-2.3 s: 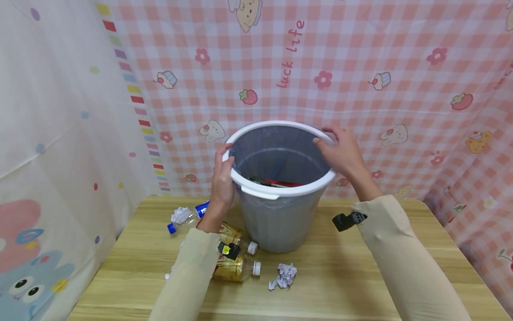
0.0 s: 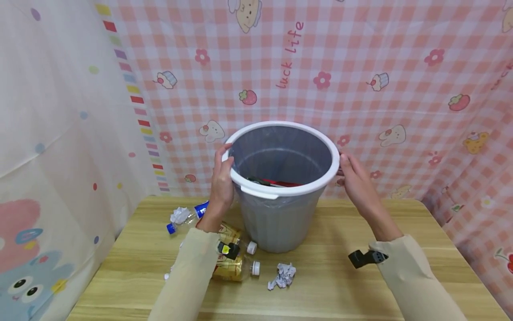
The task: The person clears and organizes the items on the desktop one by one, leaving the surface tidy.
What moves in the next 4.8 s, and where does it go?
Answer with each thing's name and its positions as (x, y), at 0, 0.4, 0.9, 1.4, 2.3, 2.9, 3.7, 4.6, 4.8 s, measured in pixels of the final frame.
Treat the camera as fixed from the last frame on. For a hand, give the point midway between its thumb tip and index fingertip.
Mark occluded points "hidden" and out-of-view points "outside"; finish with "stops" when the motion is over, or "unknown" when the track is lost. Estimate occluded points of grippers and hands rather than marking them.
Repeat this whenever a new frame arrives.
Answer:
crumpled white paper ball: (283, 276) (283, 276) (283, 276) (283, 276) (283, 275) (284, 274) (285, 270) (281, 265) (282, 261)
right hand: (333, 154) (328, 184) (310, 229) (294, 251) (280, 268) (281, 270) (281, 265) (279, 259) (279, 256)

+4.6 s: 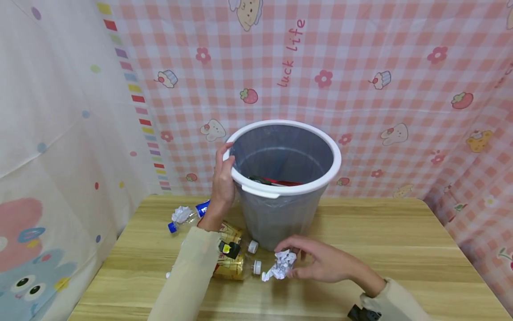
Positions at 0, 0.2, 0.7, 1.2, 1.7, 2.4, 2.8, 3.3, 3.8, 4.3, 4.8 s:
crumpled white paper ball: (282, 264) (283, 260) (282, 252) (288, 210) (288, 167) (289, 144) (287, 138) (290, 138) (291, 139) hidden hidden
right hand: (280, 258) (281, 255) (281, 247) (289, 207) (289, 168) (289, 144) (287, 138) (289, 139) (290, 140) (291, 137) (293, 136)

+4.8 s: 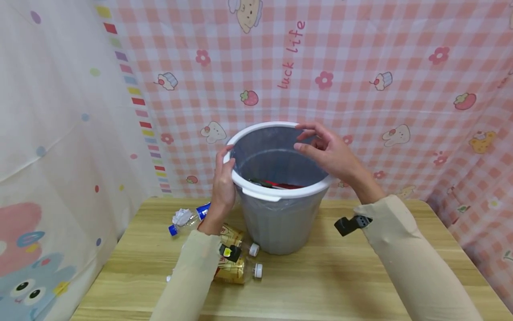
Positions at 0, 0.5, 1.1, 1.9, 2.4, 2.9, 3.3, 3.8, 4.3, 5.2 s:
left hand: (232, 152) (232, 152) (232, 152) (233, 151) (232, 149) (219, 155) (219, 174) (222, 211) (222, 241) (221, 255)
right hand: (294, 138) (312, 131) (310, 138) stops

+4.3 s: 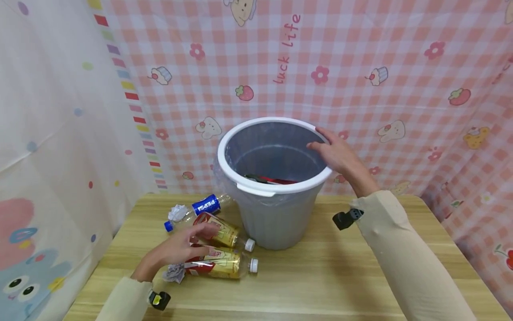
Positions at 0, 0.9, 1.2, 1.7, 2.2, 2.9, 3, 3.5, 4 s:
plastic bottle with gold and red label: (220, 264) (221, 263) (220, 263) (220, 263) (221, 262) (222, 255) (222, 254) (220, 252) (218, 246)
left hand: (218, 236) (217, 250) (216, 251) (215, 253) (216, 252) (217, 245) (217, 244) (216, 240) (213, 234)

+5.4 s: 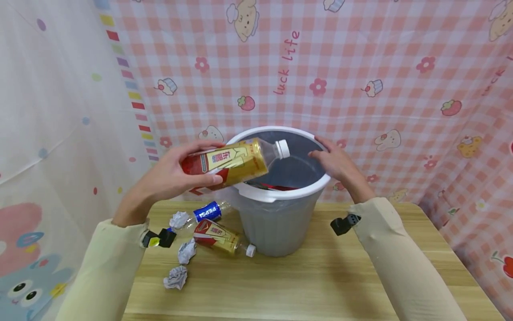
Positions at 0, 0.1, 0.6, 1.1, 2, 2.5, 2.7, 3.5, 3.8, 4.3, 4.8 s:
plastic bottle with gold and red label: (232, 163) (235, 157) (249, 132) (260, 134) (271, 142) (270, 144) (270, 145) (299, 183) stops
left hand: (222, 162) (225, 156) (241, 135) (252, 135) (264, 142) (264, 144) (265, 145) (265, 147) (264, 147) (259, 145) (244, 144)

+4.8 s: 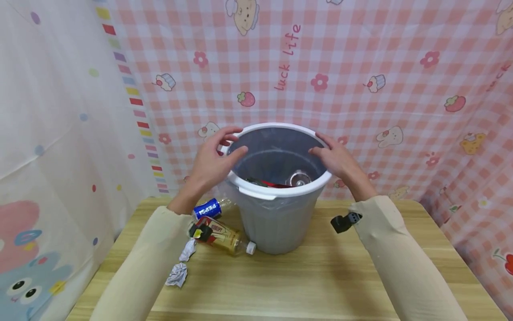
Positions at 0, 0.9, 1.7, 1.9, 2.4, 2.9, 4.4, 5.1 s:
left hand: (244, 141) (202, 179) (189, 209) (187, 218) (180, 235) (184, 248) (189, 267) (186, 260)

